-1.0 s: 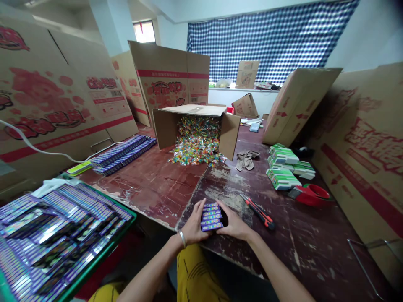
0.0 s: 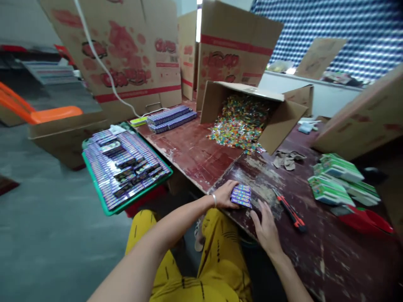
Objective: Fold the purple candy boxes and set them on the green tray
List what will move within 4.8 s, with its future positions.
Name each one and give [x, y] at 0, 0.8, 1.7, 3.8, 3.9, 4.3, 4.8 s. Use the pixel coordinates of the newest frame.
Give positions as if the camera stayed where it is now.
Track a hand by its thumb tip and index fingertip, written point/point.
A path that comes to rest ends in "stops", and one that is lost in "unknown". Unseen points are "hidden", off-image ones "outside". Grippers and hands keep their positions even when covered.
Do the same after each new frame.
stack of purple candy boxes: [241, 196] [242, 193] [242, 195] hidden hidden hidden [200, 180]
left hand: [239, 210]/[241, 184] [240, 210]/[241, 184] [240, 210]/[242, 185] [153, 191]/[154, 188] [133, 190]/[136, 190] [144, 179]/[145, 178] [136, 175]/[136, 172]
right hand: [254, 212]/[258, 200] [246, 222]/[251, 209] [247, 222]/[251, 209] unknown

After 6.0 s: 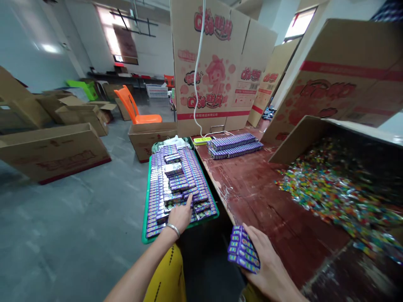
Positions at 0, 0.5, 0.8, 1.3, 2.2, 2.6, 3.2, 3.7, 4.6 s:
stack of purple candy boxes: [243, 248] [206, 219] [208, 204] [212, 202] [223, 202] [228, 197] stops
left hand: [190, 210]/[190, 195] [180, 208]/[189, 192] [179, 209]/[189, 191] [180, 217]/[190, 200] [163, 208]/[164, 204] [164, 175]/[169, 166] [164, 174]/[174, 168] stops
right hand: [251, 263]/[246, 228] [214, 232]/[206, 203] [211, 215]/[206, 191] [214, 211]/[216, 187] [224, 211]/[229, 186] [228, 204]/[233, 184] stops

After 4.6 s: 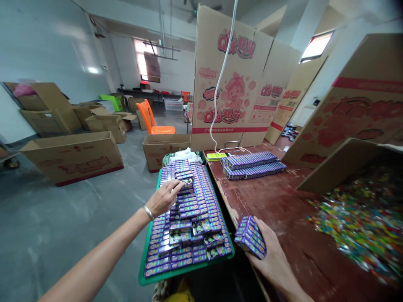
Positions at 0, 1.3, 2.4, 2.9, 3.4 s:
stack of purple candy boxes: [250, 237] [190, 206] [183, 199] [183, 186] [184, 189]
left hand: [174, 193]/[185, 184] [173, 190]/[176, 177] [181, 170]/[183, 170] [184, 162]/[184, 162] [164, 162]/[168, 159]
right hand: [251, 247]/[256, 221] [195, 221]/[188, 191] [189, 210]/[178, 188] [188, 196]/[179, 177] [188, 203]/[184, 175]

